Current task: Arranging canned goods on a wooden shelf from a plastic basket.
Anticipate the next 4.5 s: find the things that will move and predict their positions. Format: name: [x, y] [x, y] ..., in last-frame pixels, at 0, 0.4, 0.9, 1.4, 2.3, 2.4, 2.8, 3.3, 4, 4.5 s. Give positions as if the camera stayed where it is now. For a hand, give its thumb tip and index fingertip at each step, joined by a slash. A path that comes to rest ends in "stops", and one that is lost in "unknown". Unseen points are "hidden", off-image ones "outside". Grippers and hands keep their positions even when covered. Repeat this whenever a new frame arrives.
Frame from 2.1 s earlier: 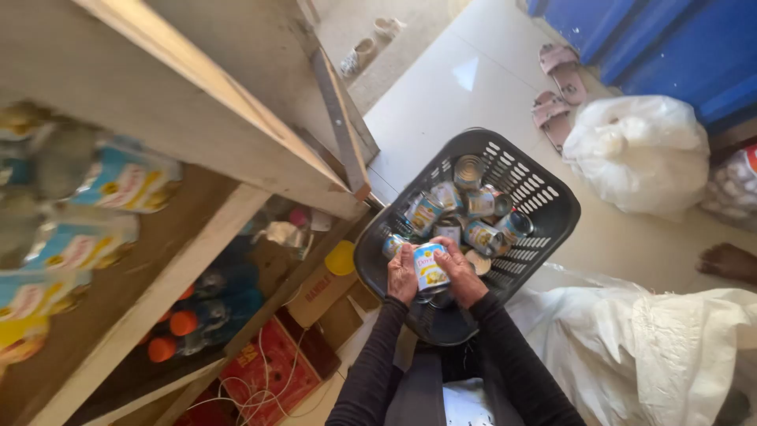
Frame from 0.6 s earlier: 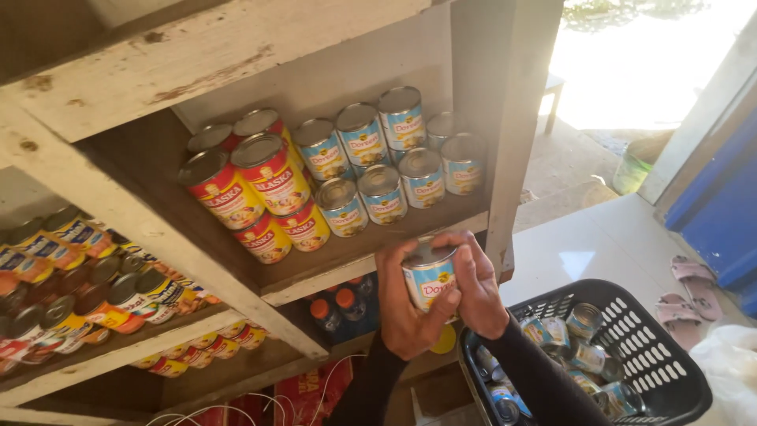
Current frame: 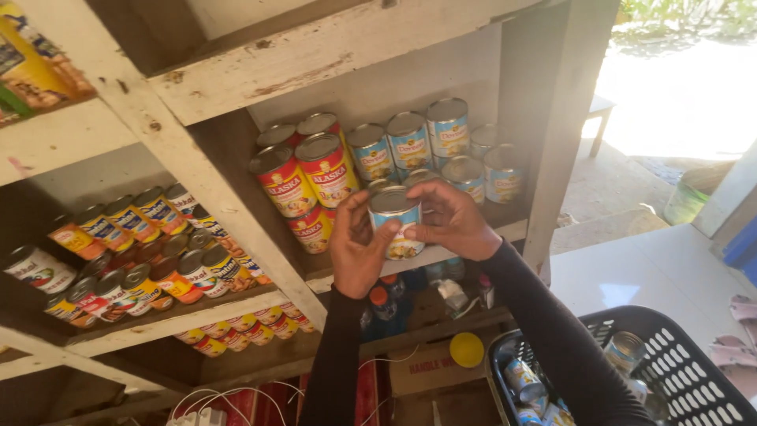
blue and white Doreen milk can: [396, 221] [385, 202] [377, 172] [375, 173] stops
left hand: [394, 222]/[368, 193] [394, 225]/[363, 195] [376, 198]/[352, 175] [376, 196]/[354, 176] [373, 197]/[353, 182] [374, 196]/[355, 185] [372, 197]/[358, 185] [371, 197]/[358, 186] [513, 296]/[515, 282] [553, 394]/[552, 387]
right hand: [410, 234]/[409, 197] [400, 212]/[402, 171] [391, 184]/[393, 148] [389, 178]/[389, 147] [383, 187]/[388, 148] [380, 191]/[390, 145] [376, 189]/[386, 147] [374, 190]/[388, 146] [510, 302]/[507, 277] outside

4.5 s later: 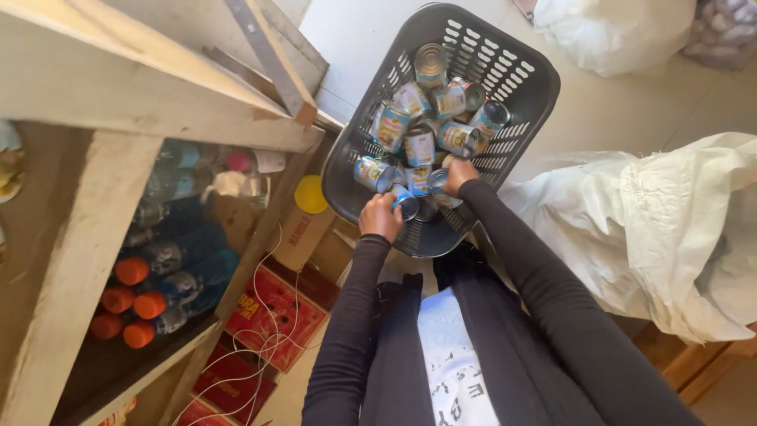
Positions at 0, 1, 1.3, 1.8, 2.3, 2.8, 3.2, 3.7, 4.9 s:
blue and white Doreen milk can: [440, 181] [425, 203] [414, 191] [344, 226] [192, 345] outside outside outside hidden
left hand: [399, 206]/[395, 199] [440, 220]/[409, 190] [428, 189]/[396, 167] [293, 216]/[306, 205] outside/[57, 397] outside outside outside unknown
right hand: [443, 185]/[447, 176] [423, 202]/[431, 184] [421, 172]/[411, 155] [347, 208]/[329, 182] [157, 294]/[118, 266] outside outside outside outside

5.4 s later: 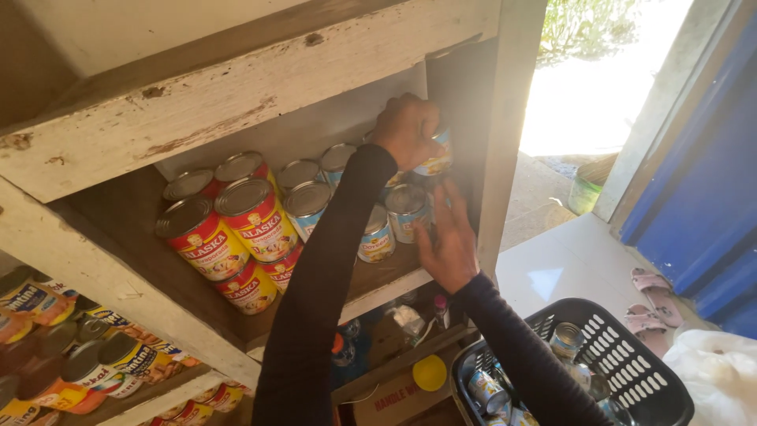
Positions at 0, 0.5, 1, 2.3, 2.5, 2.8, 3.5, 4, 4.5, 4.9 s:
blue and white Doreen milk can: hidden hidden hidden hidden hidden [539, 371] [531, 359] [509, 353] [513, 363] [507, 335]
left hand: [439, 151]/[420, 135] [429, 144]/[422, 128] [428, 146]/[425, 110] [451, 253]/[444, 236] [455, 292]/[450, 275] [504, 404]/[509, 394] [499, 424]/[493, 420] outside [508, 389]/[498, 364] [517, 344]/[497, 312]
right hand: [420, 225]/[441, 186] [416, 173]/[440, 134] [424, 191]/[434, 149] [484, 319]/[485, 298] [509, 386]/[507, 370] outside [500, 377]/[525, 373] [498, 363]/[518, 379] [517, 366]/[523, 359] [530, 327]/[516, 291]

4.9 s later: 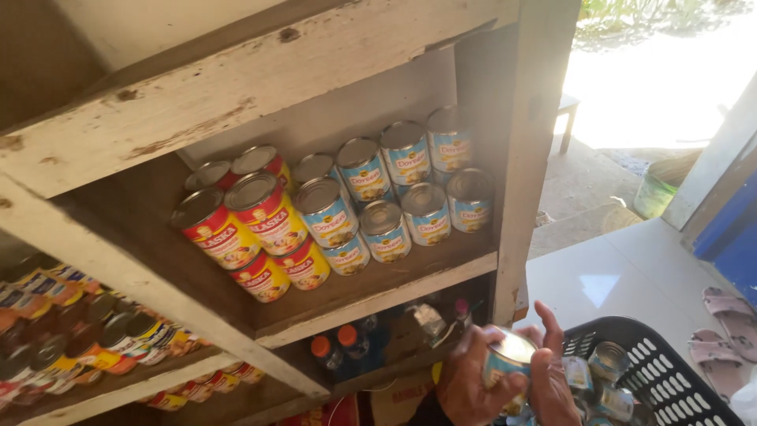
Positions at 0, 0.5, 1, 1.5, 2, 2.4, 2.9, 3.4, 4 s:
blue and white Doreen milk can: [509, 364] [418, 335] [383, 342] [400, 356] [376, 308] [368, 212] [372, 204] stops
left hand: [523, 374]/[509, 331] [374, 288]/[391, 285] [393, 331]/[381, 284] [381, 333]/[398, 287] [390, 286]/[383, 249] [362, 217]/[361, 207] [362, 199]/[363, 193] [362, 200]/[363, 195] [357, 202]/[357, 196]
right hand: [548, 352]/[540, 308] [458, 299]/[432, 264] [418, 335]/[418, 256] [439, 310]/[425, 286] [410, 319]/[402, 231] [386, 233]/[401, 180] [379, 215]/[390, 172] [380, 217]/[390, 158] [381, 225]/[381, 166]

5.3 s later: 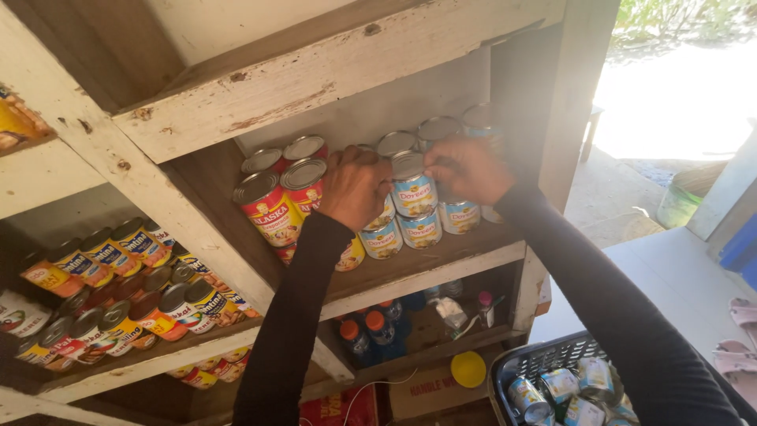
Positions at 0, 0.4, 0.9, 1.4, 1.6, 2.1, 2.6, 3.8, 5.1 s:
blue and white Doreen milk can: [376, 204] [371, 203] [366, 203] [372, 204] [373, 204] [379, 195] [384, 187] stops
blue and white Doreen milk can: [412, 185] [411, 187] [411, 189] [413, 190] [413, 190] [420, 192] [439, 172] stops
left hand: [387, 188]/[388, 180] [383, 189]/[383, 168] [375, 213]/[363, 178] [375, 214]/[369, 179] [377, 216]/[368, 178] [449, 168]/[408, 139] [411, 224]/[398, 214] [262, 224]/[261, 200] [559, 366]/[564, 358]
right hand: [427, 173]/[429, 164] [417, 204]/[426, 148] [405, 202]/[421, 161] [404, 207]/[423, 164] [409, 211]/[422, 166] [411, 213]/[423, 181] [456, 192]/[453, 172] [357, 217]/[338, 178] [579, 364]/[567, 352]

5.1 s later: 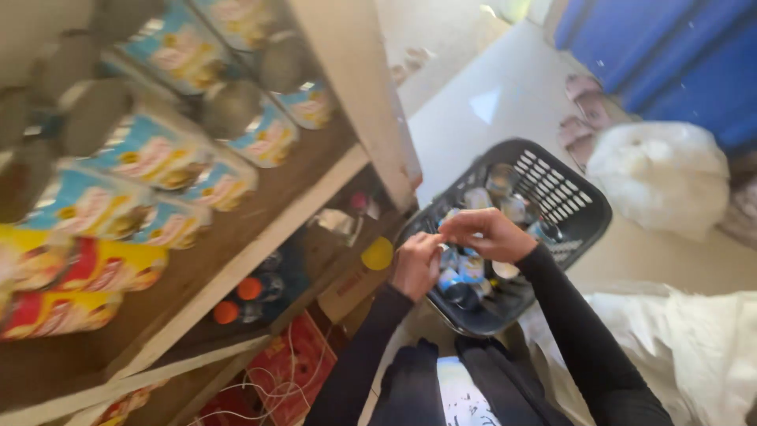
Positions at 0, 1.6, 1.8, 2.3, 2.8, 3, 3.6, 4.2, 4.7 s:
blue and white Doreen milk can: hidden [447, 239] [443, 227] [352, 271] [325, 301] [260, 253] [184, 18] [178, 28] [177, 28]
left hand: [439, 250]/[442, 239] [464, 241]/[446, 235] [450, 214]/[437, 215] [291, 281]/[308, 240] [315, 396]/[269, 235] [225, 270]/[160, 125] [202, 8]/outside [189, 22]/outside [173, 22]/outside
right hand: [455, 242]/[442, 234] [450, 255]/[450, 234] [446, 244]/[435, 215] [379, 193]/[333, 173] [346, 205]/[285, 206] [304, 240]/[245, 185] [180, 97]/outside [170, 98]/outside [193, 98]/outside

